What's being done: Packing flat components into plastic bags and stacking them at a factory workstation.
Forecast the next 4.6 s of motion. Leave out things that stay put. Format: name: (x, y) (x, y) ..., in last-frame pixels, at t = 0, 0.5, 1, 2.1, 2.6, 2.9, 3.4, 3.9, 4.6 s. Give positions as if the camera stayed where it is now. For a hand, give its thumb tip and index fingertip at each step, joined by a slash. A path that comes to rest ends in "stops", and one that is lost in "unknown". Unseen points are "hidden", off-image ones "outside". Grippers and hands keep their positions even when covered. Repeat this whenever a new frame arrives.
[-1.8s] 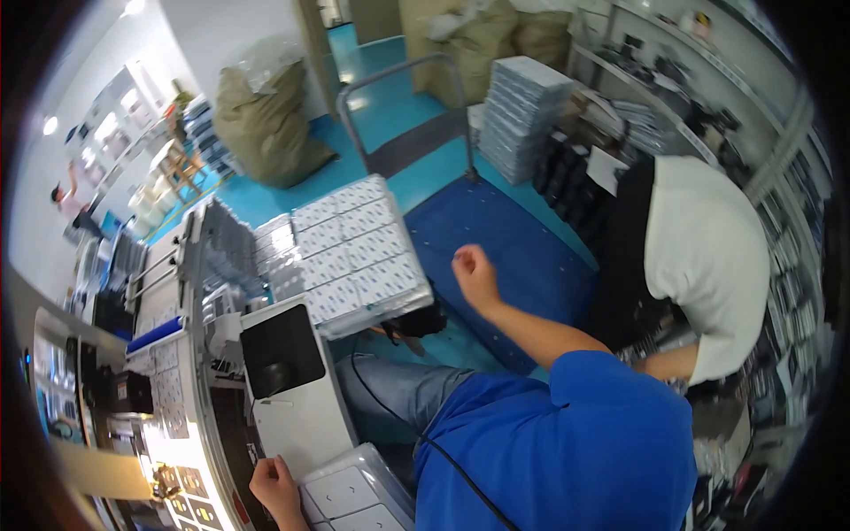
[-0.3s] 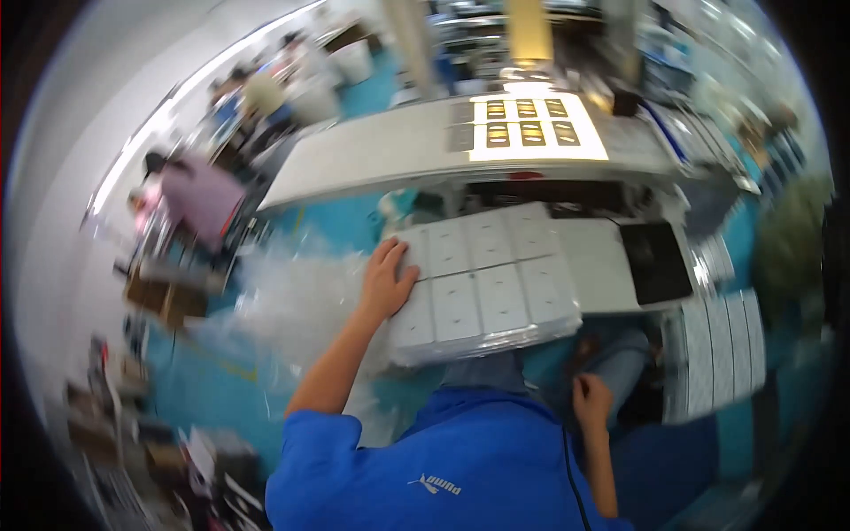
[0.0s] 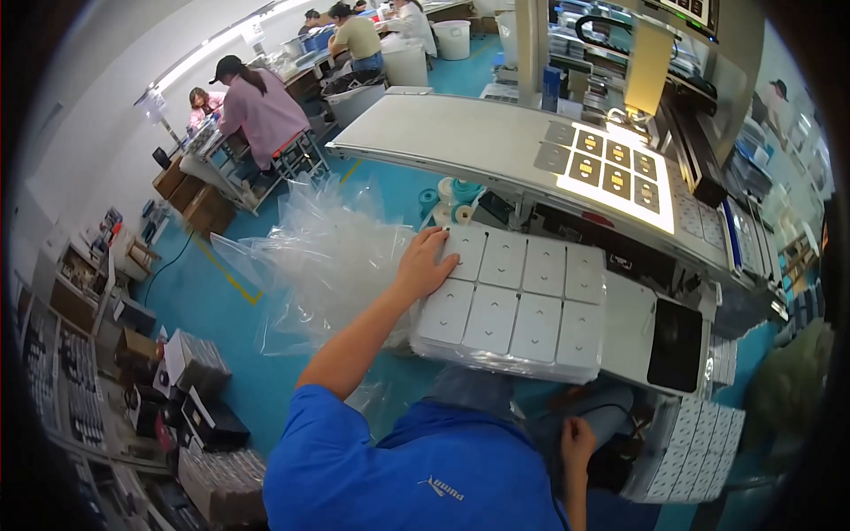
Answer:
gray eight-panel component sheet: (515, 295) (508, 297) (478, 266) (462, 131) (469, 132) (459, 130) (484, 127) stops
left hand: (457, 258)/(449, 234) (454, 225)/(453, 217) (408, 249)/(402, 264) (404, 127)/(403, 125) (413, 129)/(411, 132) (407, 128)/(398, 134) (561, 259)/(569, 247) (580, 298)/(593, 283) (578, 376)/(588, 353)
right hand: (570, 423)/(572, 421) (576, 413)/(575, 413) (585, 418)/(583, 419) (616, 430)/(617, 430) (620, 423)/(623, 426) (620, 418)/(622, 419) (603, 414)/(608, 413) (608, 392)/(605, 390) (594, 377)/(593, 370)

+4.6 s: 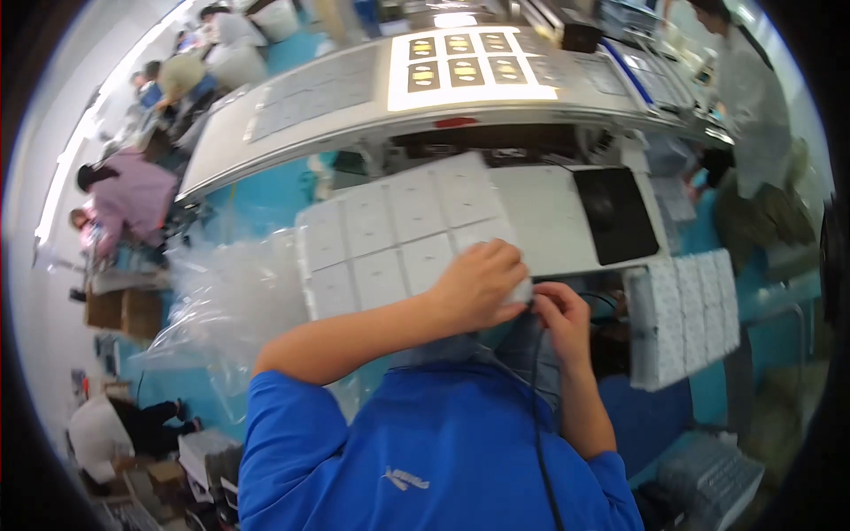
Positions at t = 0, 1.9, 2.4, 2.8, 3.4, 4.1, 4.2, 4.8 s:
clear plastic bag: (409, 252) (434, 254) (433, 261) (432, 259) (429, 258) (428, 259) (427, 263) (412, 274)
left hand: (522, 308)/(523, 280) (494, 163)/(496, 160) (500, 160)/(499, 159) (499, 169)/(496, 169) (482, 194)/(482, 193) (448, 262)/(463, 245) (430, 281)/(448, 265) (418, 302)/(421, 290)
right hand: (544, 299)/(540, 291) (536, 202)/(534, 196) (514, 161)/(510, 166) (512, 164)/(509, 171) (500, 160)/(511, 165) (497, 168)/(521, 158) (497, 167)/(523, 156) (505, 167)/(511, 139)

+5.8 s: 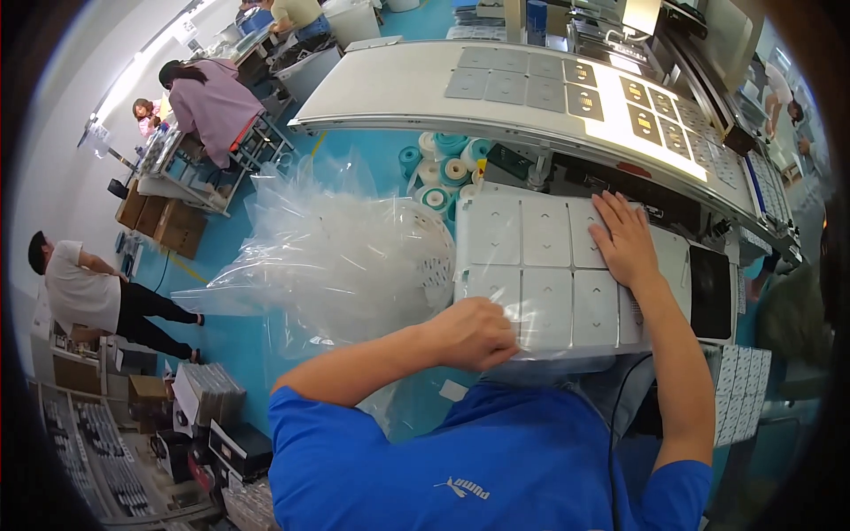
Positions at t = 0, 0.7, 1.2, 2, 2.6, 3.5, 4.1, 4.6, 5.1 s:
gray eight-panel component sheet: (564, 272) (564, 272) (564, 272) (564, 272) (564, 272) (564, 272) (564, 272) (516, 241) (466, 129)
clear plastic bag: (525, 291) (432, 337) (368, 442) (312, 299) (322, 284) stops
left hand: (515, 353)/(491, 349) (405, 404)/(390, 408) (353, 478)/(340, 486) (267, 292)/(246, 299) (247, 314)/(239, 304) (490, 222)/(472, 200) (490, 256)/(470, 234) (427, 248)/(427, 265) (364, 70)/(372, 68)
right hand: (599, 229)/(600, 199) (591, 224)/(592, 194) (591, 223)/(593, 195) (597, 231)/(597, 199) (600, 233)/(602, 201) (666, 277)/(661, 263) (674, 288)/(668, 278) (660, 278)/(652, 275) (660, 282)/(654, 281)

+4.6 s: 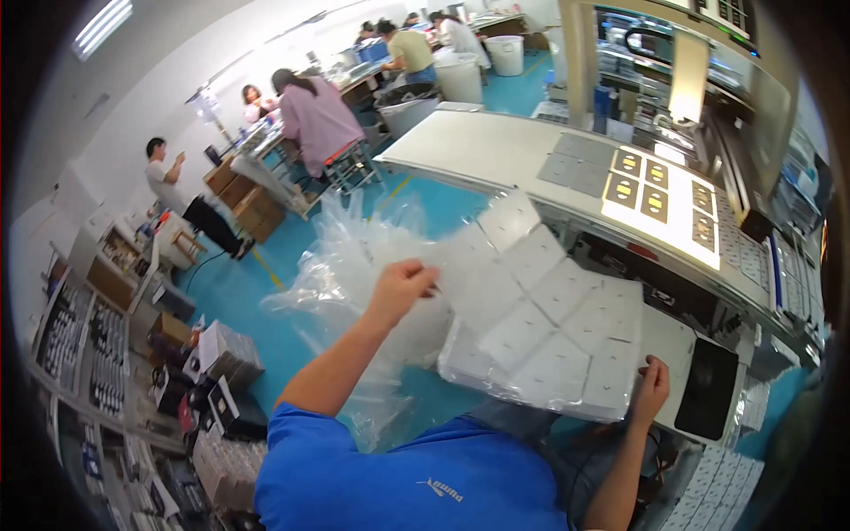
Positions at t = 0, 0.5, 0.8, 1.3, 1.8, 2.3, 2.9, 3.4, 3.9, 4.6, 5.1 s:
gray eight-panel component sheet: (518, 292) (504, 194) (454, 142) (486, 145) (490, 145) (523, 143) stops
sheet with blue-printed white liners: hidden (793, 285) (793, 285) (793, 285) (793, 285) (793, 285) (793, 285) (803, 297) hidden hidden (701, 498)
left hand: (443, 276)/(441, 290) (434, 131)/(441, 131) (403, 129)/(404, 127) (438, 148)/(427, 149) (435, 141)/(416, 148) (621, 319)/(631, 311) (616, 381)/(638, 362) (612, 376)/(630, 361) (613, 381)/(629, 363) (625, 375)/(639, 365) (625, 377)/(638, 363)
right hand: (657, 363)/(651, 360) (657, 368)/(652, 366) (651, 366)/(647, 367) (653, 371)/(650, 374) (652, 372)/(648, 375) (751, 358)/(741, 354) (808, 387)/(799, 366) unknown

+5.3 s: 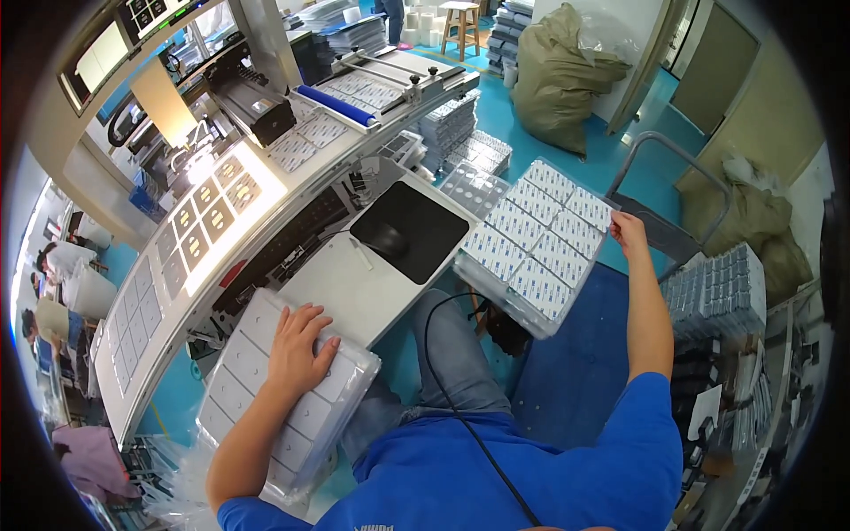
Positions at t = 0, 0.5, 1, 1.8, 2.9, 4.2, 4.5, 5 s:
left hand: (337, 342)/(332, 323) (337, 343)/(331, 323) (360, 385)/(352, 353) (361, 378)/(350, 368) (364, 371)/(353, 364) (282, 374)/(278, 375) (250, 382)/(245, 382) (237, 369)/(251, 362)
right hand: (616, 210)/(612, 215) (613, 216)/(615, 217) (491, 291)/(489, 286) (382, 362)/(374, 350) (373, 354)/(370, 357) (362, 353)/(370, 359) (365, 349)/(373, 356) (339, 338)/(336, 325)

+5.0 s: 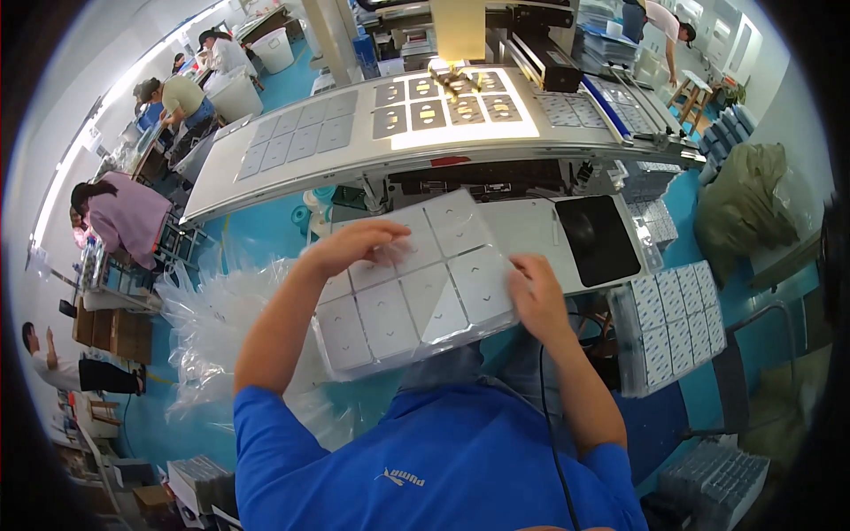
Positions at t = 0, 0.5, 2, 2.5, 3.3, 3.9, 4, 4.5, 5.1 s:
gray eight-panel component sheet: (405, 281) (405, 281) (405, 281) (405, 281) (405, 281) (376, 267) (368, 266) (322, 258) (202, 129)
clear plastic bag: (408, 285) (396, 290) (160, 337) (221, 346) stops
left hand: (394, 234)/(407, 238) (434, 237)/(416, 241) (156, 324)/(150, 321) (271, 300)/(267, 297) (312, 245)/(303, 239) (312, 310)/(317, 322) (300, 303)/(307, 312) (248, 270)/(252, 264) (136, 139)/(145, 135)
right hand: (512, 275)/(513, 264) (452, 274)/(477, 231) (457, 265)/(469, 227) (460, 269)/(474, 227) (443, 279)/(462, 235) (532, 231)/(536, 208) (534, 235)/(539, 214) (535, 256)/(543, 236) (542, 264)/(552, 241)

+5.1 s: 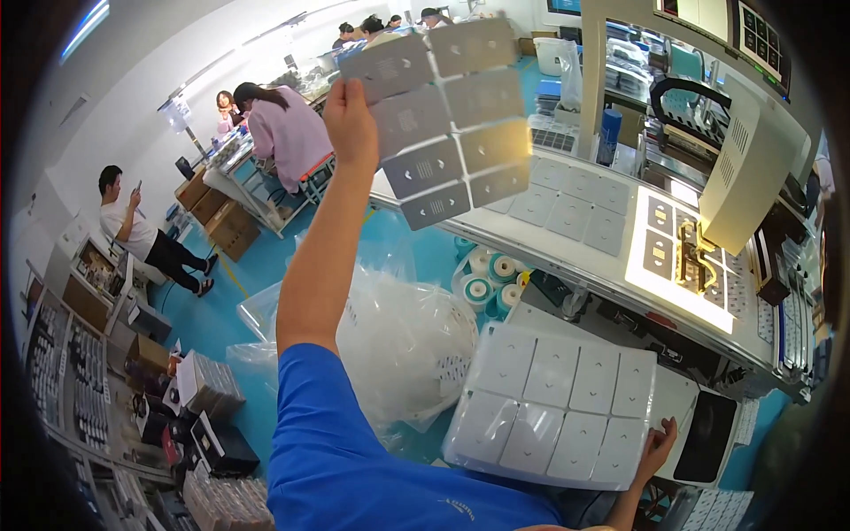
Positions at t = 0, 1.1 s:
gray eight-panel component sheet: (449, 126) (443, 169)
left hand: (357, 83)/(370, 85) (373, 170)/(376, 168)

